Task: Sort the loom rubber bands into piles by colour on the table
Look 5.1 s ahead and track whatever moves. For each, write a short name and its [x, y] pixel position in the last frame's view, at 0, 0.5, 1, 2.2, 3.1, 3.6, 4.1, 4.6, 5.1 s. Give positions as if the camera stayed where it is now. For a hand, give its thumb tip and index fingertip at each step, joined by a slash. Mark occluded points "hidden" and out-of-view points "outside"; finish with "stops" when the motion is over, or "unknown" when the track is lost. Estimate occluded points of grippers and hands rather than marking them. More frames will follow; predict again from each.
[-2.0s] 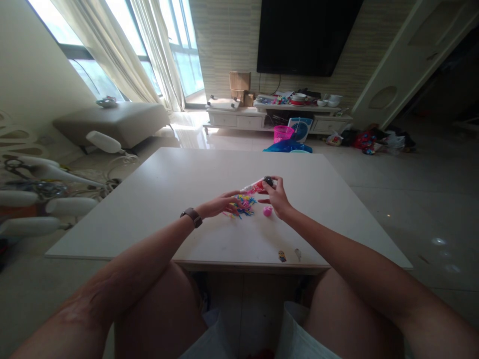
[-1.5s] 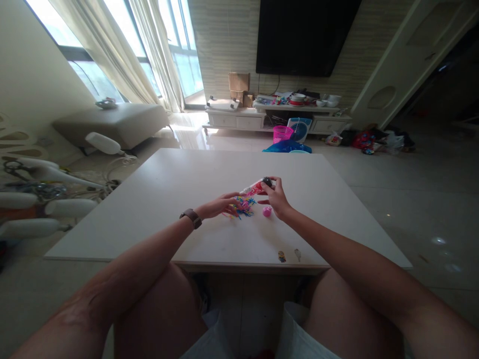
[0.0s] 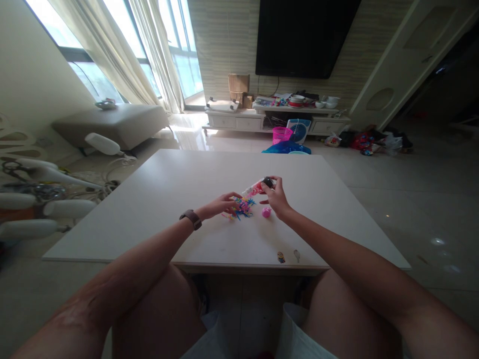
clear plastic bottle: [260, 187] [257, 187] [255, 189] [259, 185] [251, 188] [251, 188] [249, 188] [255, 181] [253, 186]
left hand: [240, 205]/[243, 200] [242, 205]/[247, 192] [245, 210]/[251, 195] [240, 200]/[244, 196] [238, 203]/[240, 194] [240, 204]/[240, 196] [240, 206]/[239, 198] [243, 203]/[240, 197] [245, 199]/[249, 194]
right hand: [261, 183]/[268, 180] [262, 181]/[266, 182] [261, 182]/[266, 182] [263, 181]/[270, 178] [248, 194]/[250, 181] [250, 193]/[250, 179] [247, 191]/[248, 176] [254, 181]/[259, 170] [260, 177]/[265, 178]

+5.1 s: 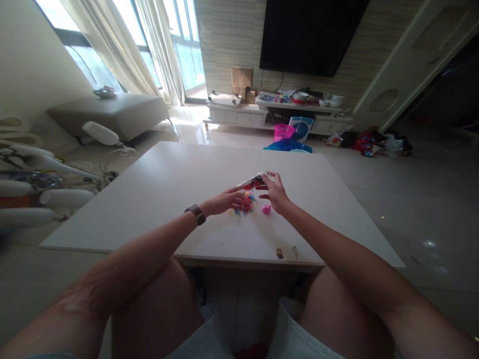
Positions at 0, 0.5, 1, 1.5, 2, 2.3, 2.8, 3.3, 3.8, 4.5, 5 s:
left hand: [246, 194]/[250, 190] [239, 192]/[238, 193] [245, 197]/[251, 189] [239, 191]/[243, 188] [241, 187]/[246, 191] [240, 188]/[240, 190] [242, 190]/[249, 188] [240, 187]/[239, 188] [240, 189]/[234, 190] stops

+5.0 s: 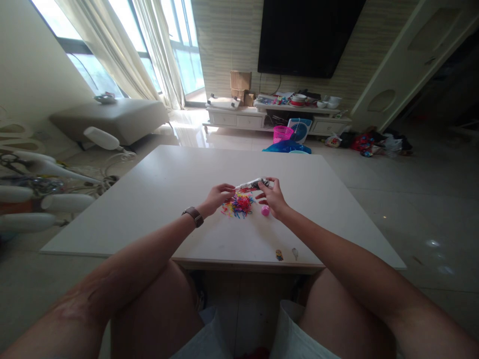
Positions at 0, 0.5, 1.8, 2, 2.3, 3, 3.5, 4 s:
left hand: [238, 193]/[235, 191] [242, 195]/[247, 188] [237, 199]/[237, 196] [237, 199]/[238, 197] [238, 199]/[238, 197] stops
right hand: [258, 180]/[266, 181] [260, 180]/[265, 184] [256, 183]/[260, 172] [256, 183]/[261, 170] [255, 183]/[260, 169] [251, 185]/[254, 171] stops

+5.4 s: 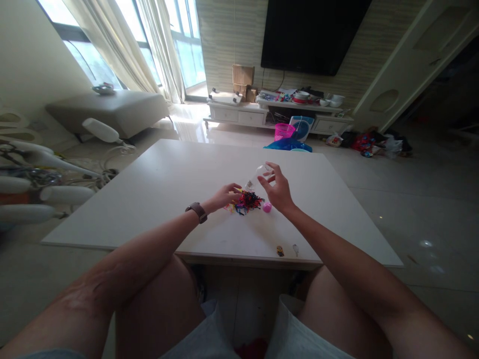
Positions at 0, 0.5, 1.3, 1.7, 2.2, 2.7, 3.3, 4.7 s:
clear plastic bottle: [258, 177] [257, 181] [297, 179] stops
pink bottle cap: [266, 207] [266, 207] [266, 207] [266, 207] [266, 207] [275, 203] [279, 205] [279, 205]
pile of colourful loom bands: [247, 201] [247, 201] [247, 201] [247, 201] [247, 201] [247, 201] [225, 199] [192, 195]
left hand: [245, 196]/[243, 190] [247, 191]/[245, 189] [239, 211]/[245, 190] [237, 219]/[245, 192] [240, 213]/[246, 193] [240, 203]/[243, 192] [221, 190]/[224, 184] [194, 186]/[195, 184]
right hand: [258, 177]/[264, 165] [261, 178]/[267, 170] [288, 187]/[293, 181] [287, 190]/[293, 183] [280, 187]/[282, 178] [273, 206]/[267, 200] [234, 208]/[236, 193] [226, 196]/[230, 190]

